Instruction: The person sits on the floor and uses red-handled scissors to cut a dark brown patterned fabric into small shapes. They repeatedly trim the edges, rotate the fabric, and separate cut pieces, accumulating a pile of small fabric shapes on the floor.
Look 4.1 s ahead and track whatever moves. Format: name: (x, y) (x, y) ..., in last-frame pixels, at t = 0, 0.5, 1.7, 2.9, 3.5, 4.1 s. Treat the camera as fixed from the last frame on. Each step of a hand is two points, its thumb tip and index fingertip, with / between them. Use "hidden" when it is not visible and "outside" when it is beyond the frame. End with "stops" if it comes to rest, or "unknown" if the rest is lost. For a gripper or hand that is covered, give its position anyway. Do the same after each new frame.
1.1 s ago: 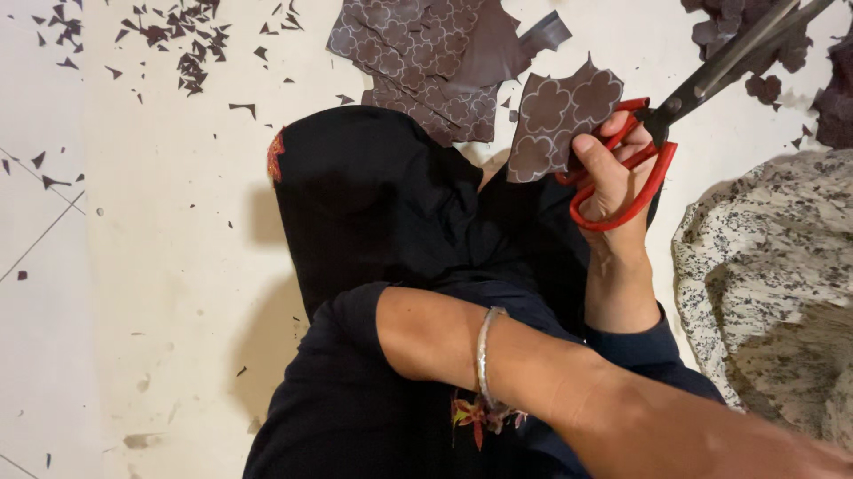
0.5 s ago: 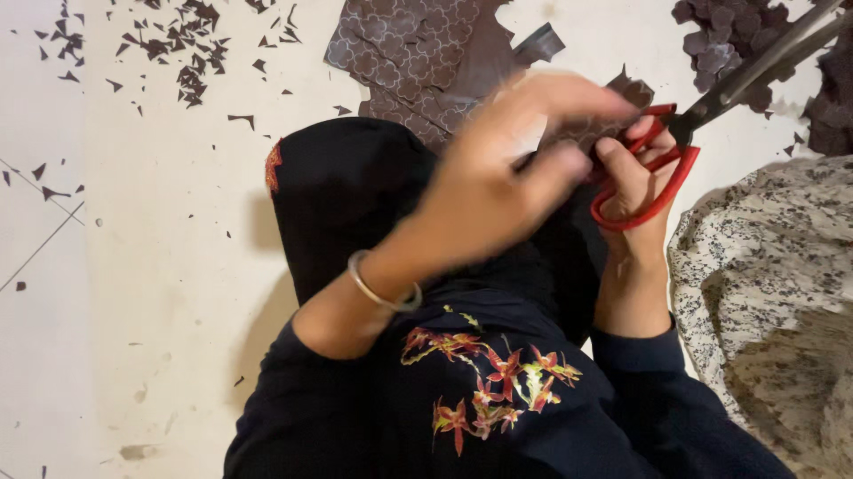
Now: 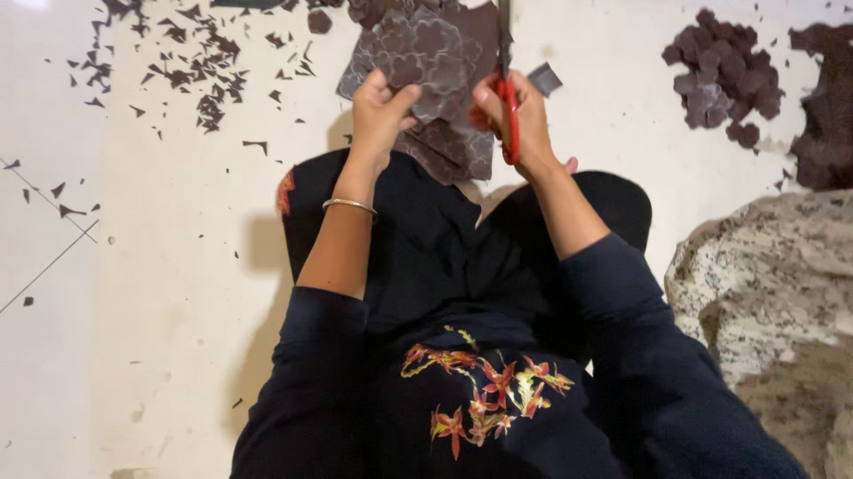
red-handled scissors: (505, 69) (461, 125) (447, 159) (478, 139) (450, 158) (455, 150)
brown fabric piece with traced flower outlines: (411, 59) (392, 56) (399, 76) (403, 86) (399, 78) (406, 83)
left hand: (417, 91)/(413, 75) (390, 85)/(379, 59) (412, 114)/(408, 77) (417, 116)/(414, 107) (417, 110)/(405, 93) (430, 114)/(418, 100)
right hand: (479, 96)/(486, 94) (456, 137)/(453, 163) (445, 175)/(446, 189) (467, 150)/(458, 164) (444, 180)/(441, 178) (455, 170)/(450, 182)

